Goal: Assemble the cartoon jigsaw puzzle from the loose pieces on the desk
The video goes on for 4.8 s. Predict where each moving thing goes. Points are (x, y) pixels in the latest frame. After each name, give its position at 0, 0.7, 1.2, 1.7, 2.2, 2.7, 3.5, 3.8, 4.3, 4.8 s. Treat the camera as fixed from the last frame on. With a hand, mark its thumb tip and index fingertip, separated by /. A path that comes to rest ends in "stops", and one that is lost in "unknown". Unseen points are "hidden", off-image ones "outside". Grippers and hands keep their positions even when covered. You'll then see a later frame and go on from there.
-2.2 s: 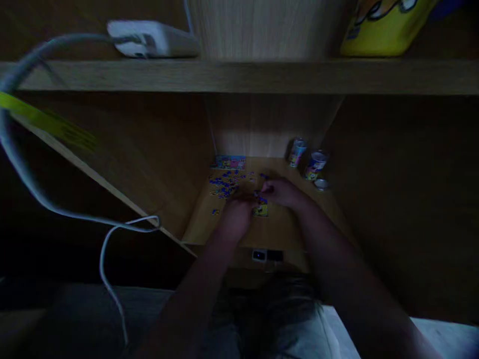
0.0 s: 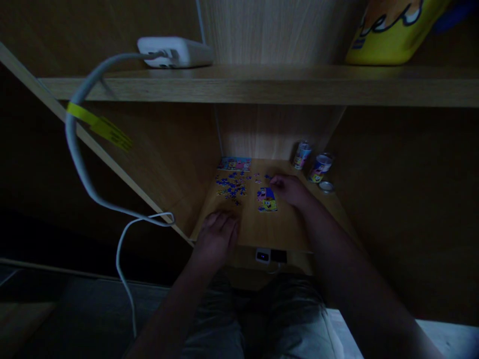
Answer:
left hand: (234, 227)/(239, 220) (235, 225)/(234, 215) (240, 225)/(238, 212) (239, 224)/(236, 209) (236, 223)/(232, 206) (235, 223)/(228, 206) (233, 227)/(235, 218) (233, 228)/(234, 226) stops
right hand: (272, 186)/(270, 188) (272, 183)/(273, 185) (271, 183)/(272, 186) (271, 184)/(272, 186) (273, 181)/(274, 185) (292, 214)/(298, 222) stops

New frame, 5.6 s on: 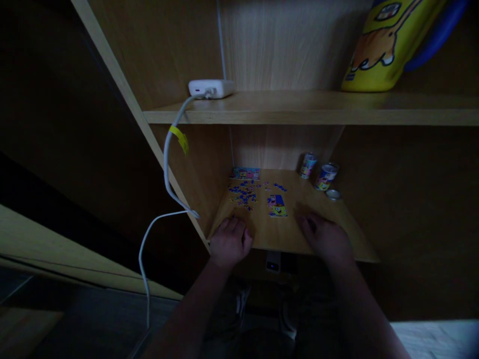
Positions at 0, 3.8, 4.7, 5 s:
left hand: (246, 230)/(246, 230) (266, 224)/(263, 228) (235, 220)/(242, 207) (246, 217)/(252, 207)

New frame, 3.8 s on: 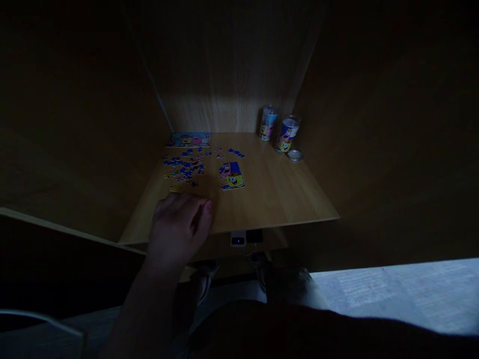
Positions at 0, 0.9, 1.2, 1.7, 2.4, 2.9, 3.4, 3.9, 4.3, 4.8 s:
left hand: (209, 205)/(207, 211) (166, 208)/(177, 187) (182, 200)/(193, 184) (197, 202)/(194, 181) (194, 200)/(200, 187) (205, 200)/(216, 194) (274, 273)/(246, 279) (251, 245)/(233, 258) (221, 218)/(224, 216) (211, 209)/(214, 195)

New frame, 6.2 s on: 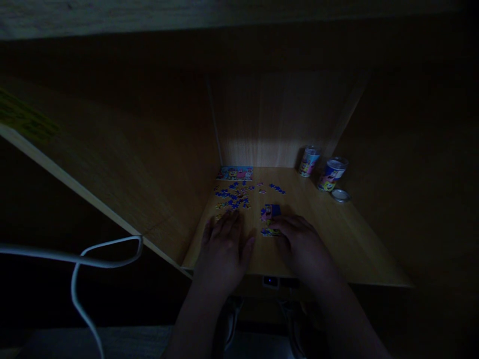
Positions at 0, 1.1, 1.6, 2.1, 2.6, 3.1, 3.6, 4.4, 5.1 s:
small blue and yellow puzzle piece: hidden hidden hidden (255, 230) (251, 230) (247, 230) (246, 227) stops
small blue puzzle piece: hidden hidden hidden hidden (254, 231) (256, 233) (255, 232) (254, 225) (256, 220)
left hand: (252, 238)/(246, 218) (259, 221)/(246, 199) (260, 220)/(250, 202) (249, 233)/(257, 231) (253, 236)/(255, 228) (233, 230)/(243, 223) (242, 238)/(256, 235) (237, 231)/(246, 226) (237, 234)/(247, 231)
right hand: (282, 235)/(267, 228) (281, 234)/(268, 228) (281, 234)/(268, 227) (282, 234)/(269, 227) (282, 234)/(269, 226) (282, 234)/(269, 226) (269, 244)/(254, 239) (267, 243)/(252, 231) (278, 235)/(267, 224)

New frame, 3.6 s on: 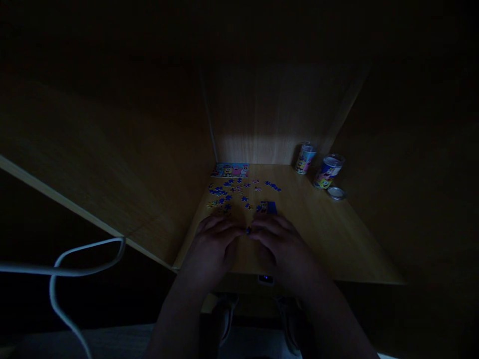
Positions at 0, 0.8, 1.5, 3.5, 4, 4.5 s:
small blue puzzle piece: (249, 231) (248, 224) (250, 219) stops
left hand: (235, 238)/(249, 235) (230, 230)/(239, 226) (229, 234)/(240, 231) (216, 265)/(233, 243) unknown
right hand: (263, 244)/(247, 239) (261, 243)/(246, 230) (272, 235)/(261, 224) (246, 245)/(235, 228) (278, 232)/(270, 221) (277, 233)/(271, 222)

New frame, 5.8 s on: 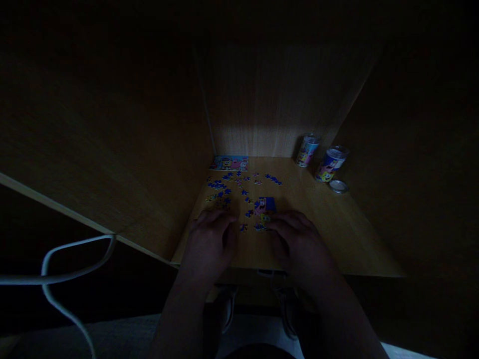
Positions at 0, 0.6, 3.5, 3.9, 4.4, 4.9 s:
left hand: (231, 225)/(238, 223) (243, 229)/(249, 212) (271, 313)/(281, 301) (216, 232)/(230, 216) (215, 231)/(228, 223) (231, 229)/(236, 229)

